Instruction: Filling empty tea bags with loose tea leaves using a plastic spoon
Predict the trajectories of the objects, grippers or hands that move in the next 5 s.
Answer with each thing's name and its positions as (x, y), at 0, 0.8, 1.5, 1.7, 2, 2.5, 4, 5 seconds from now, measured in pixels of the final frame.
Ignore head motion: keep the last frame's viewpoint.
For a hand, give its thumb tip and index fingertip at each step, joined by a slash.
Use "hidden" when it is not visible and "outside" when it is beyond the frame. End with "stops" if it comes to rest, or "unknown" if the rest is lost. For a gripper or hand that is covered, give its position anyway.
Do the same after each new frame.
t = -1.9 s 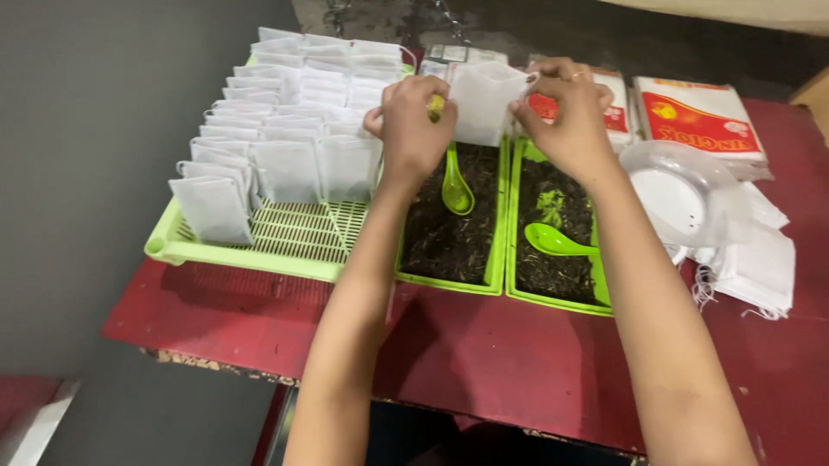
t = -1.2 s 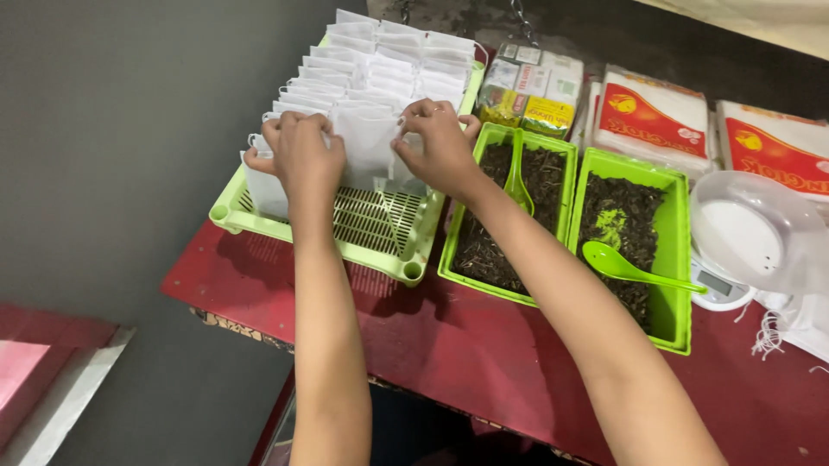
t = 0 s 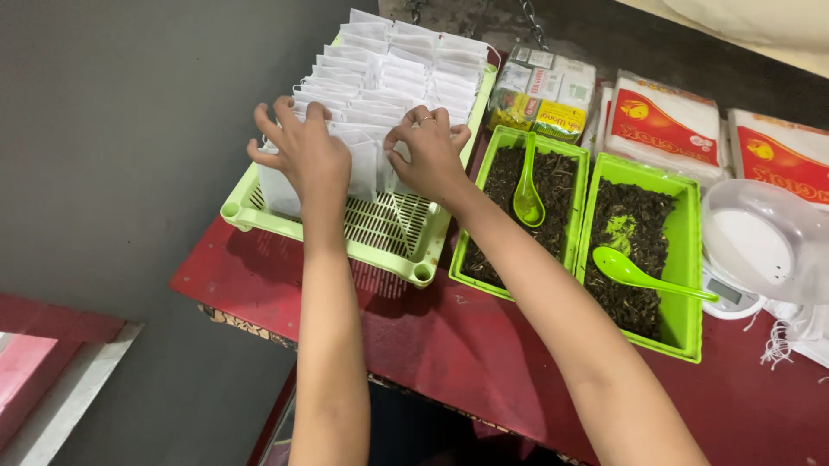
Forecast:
white drawstring tea bag: hidden hidden hidden hidden hidden outside outside (787, 206)
left hand: (326, 144)/(325, 128) (563, 128)/(565, 119) (808, 214)/(819, 189) outside outside outside outside (776, 184)/(759, 199)
right hand: (391, 157)/(391, 151) (573, 140)/(568, 139) outside outside outside outside outside (756, 226)/(796, 179)

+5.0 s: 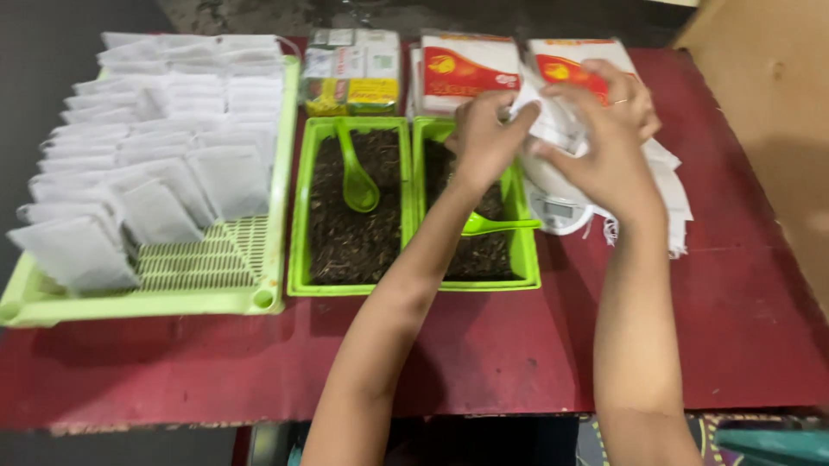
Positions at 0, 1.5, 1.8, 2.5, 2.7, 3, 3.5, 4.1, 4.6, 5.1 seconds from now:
white drawstring tea bag: (547, 123) (441, 158) (443, 157) (419, 133) (419, 134) (418, 139) (429, 150) stops
left hand: (536, 105)/(531, 123) (412, 142)/(401, 118) (416, 144)/(393, 143) (406, 114)/(410, 98) (403, 117)/(409, 97) (400, 127)/(403, 117) (439, 159)/(416, 132) (429, 159)/(425, 135) (417, 126)/(420, 114) (422, 114)/(406, 115)
right hand: (526, 150)/(541, 98) (442, 135)/(446, 126) (433, 131)/(444, 123) (466, 84)/(450, 110) (447, 127)/(438, 101) (447, 127)/(445, 123) (440, 139)/(451, 134) (439, 143)/(442, 139) (439, 148)/(437, 103) (450, 128)/(459, 135)

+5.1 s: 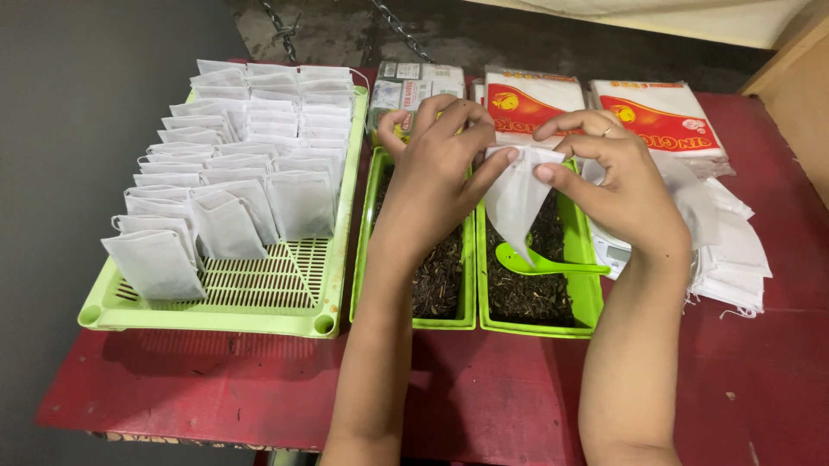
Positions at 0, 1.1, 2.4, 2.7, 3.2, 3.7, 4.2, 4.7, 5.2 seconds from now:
white drawstring tea bag: (518, 194) (532, 152) (520, 191) (499, 186) (497, 192) stops
green plastic spoon: (543, 265) (543, 265) (543, 265) (543, 265) (543, 265) (541, 259) (523, 230) (540, 184) (537, 237)
left hand: (513, 156)/(494, 156) (509, 141)/(505, 134) (529, 235)/(519, 204) (479, 196)/(463, 198) (455, 202)/(458, 205) (451, 203)/(454, 216) (462, 210)/(459, 200) (463, 207)/(457, 203) (468, 212)/(461, 202)
right hand: (537, 170)/(544, 177) (549, 167)/(555, 168) (544, 176)/(534, 157) (540, 210)/(526, 170) (587, 247)/(576, 235) (598, 263)/(603, 261) (550, 221)/(548, 210) (557, 190)/(561, 191) (557, 227)/(563, 224)

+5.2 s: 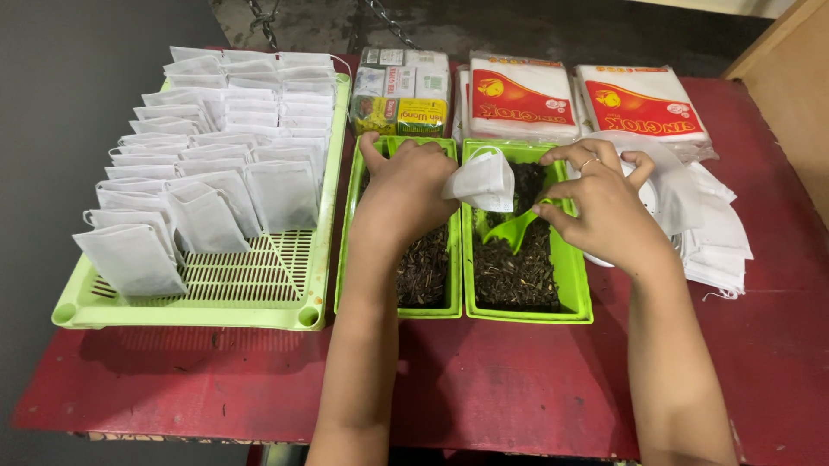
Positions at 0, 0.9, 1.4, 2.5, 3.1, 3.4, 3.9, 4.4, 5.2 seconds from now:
white drawstring tea bag: (482, 183) (478, 188) (504, 194) (484, 172) (489, 173) (494, 174) (526, 174) (536, 175) (545, 163)
green plastic spoon: (522, 223) (581, 176) (588, 158) (531, 202) (524, 232) stops
left hand: (453, 200)/(446, 190) (429, 202)/(432, 209) (491, 231)/(463, 222) (471, 207)/(450, 198) (476, 211)/(452, 199) (480, 210)/(457, 198) (523, 230)/(493, 187) (521, 181)/(509, 178) (520, 207)/(515, 176)
right hand: (542, 213)/(549, 210) (646, 141)/(651, 161) (662, 133)/(664, 136) (557, 174)/(566, 175) (561, 230)/(574, 224) (553, 219)/(560, 210) (549, 184)/(552, 183) (562, 171)/(560, 167) (583, 162)/(577, 150)

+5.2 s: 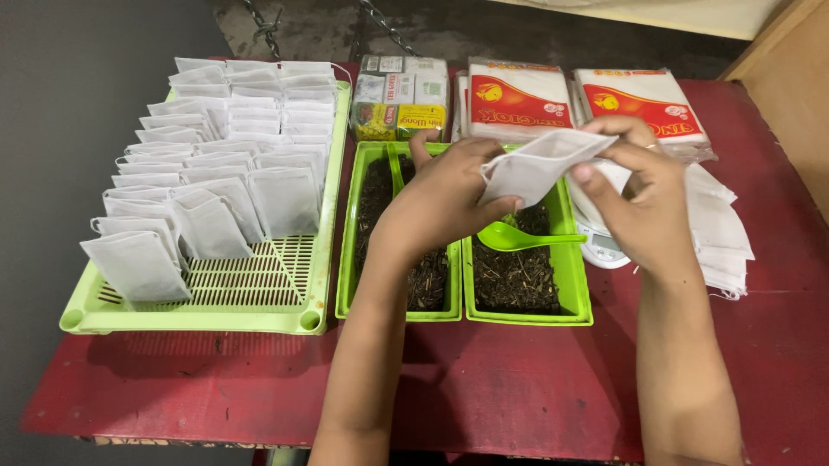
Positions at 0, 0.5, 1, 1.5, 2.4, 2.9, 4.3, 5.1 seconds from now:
white drawstring tea bag: (539, 167) (546, 136) (564, 164) (546, 149) (551, 189) (538, 199) (532, 207) (520, 205)
left hand: (515, 210)/(510, 179) (510, 192)/(505, 188) (527, 204)/(505, 203) (518, 204)/(498, 190) (539, 194)/(521, 169) (524, 178)/(523, 174) (532, 197)/(526, 181) (527, 196)/(524, 173)
right hand: (575, 165)/(569, 153) (547, 187)/(544, 173) (535, 200)/(527, 202) (542, 209)/(536, 219) (548, 185)/(554, 184) (530, 206)/(562, 205) (546, 179)/(547, 175) (544, 185)/(545, 181)

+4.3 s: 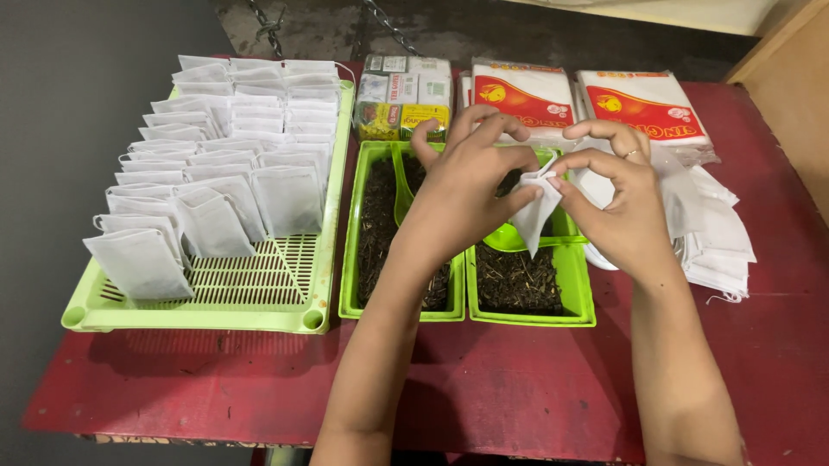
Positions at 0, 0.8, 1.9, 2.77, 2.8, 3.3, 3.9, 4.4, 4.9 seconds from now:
white drawstring tea bag: (536, 207) (525, 205) (539, 194) (518, 177) (517, 177) (518, 187) (518, 191) stops
green plastic spoon: (519, 241) (519, 241) (519, 241) (519, 241) (519, 241) (525, 238) (555, 212) (540, 221) (552, 232)
left hand: (537, 197)/(531, 181) (532, 197)/(529, 173) (550, 247)/(540, 170) (475, 215)/(466, 201) (474, 215)/(464, 201) (480, 219)/(469, 198) (477, 217)/(472, 197) (475, 215)/(466, 206) (468, 215)/(465, 212)
right hand: (551, 179)/(552, 176) (549, 186)/(550, 182) (573, 172)/(575, 166) (553, 250)/(549, 234) (554, 255)/(550, 238) (560, 250)/(566, 240) (561, 190)/(562, 178) (567, 204)/(561, 192) (560, 214)/(563, 208)

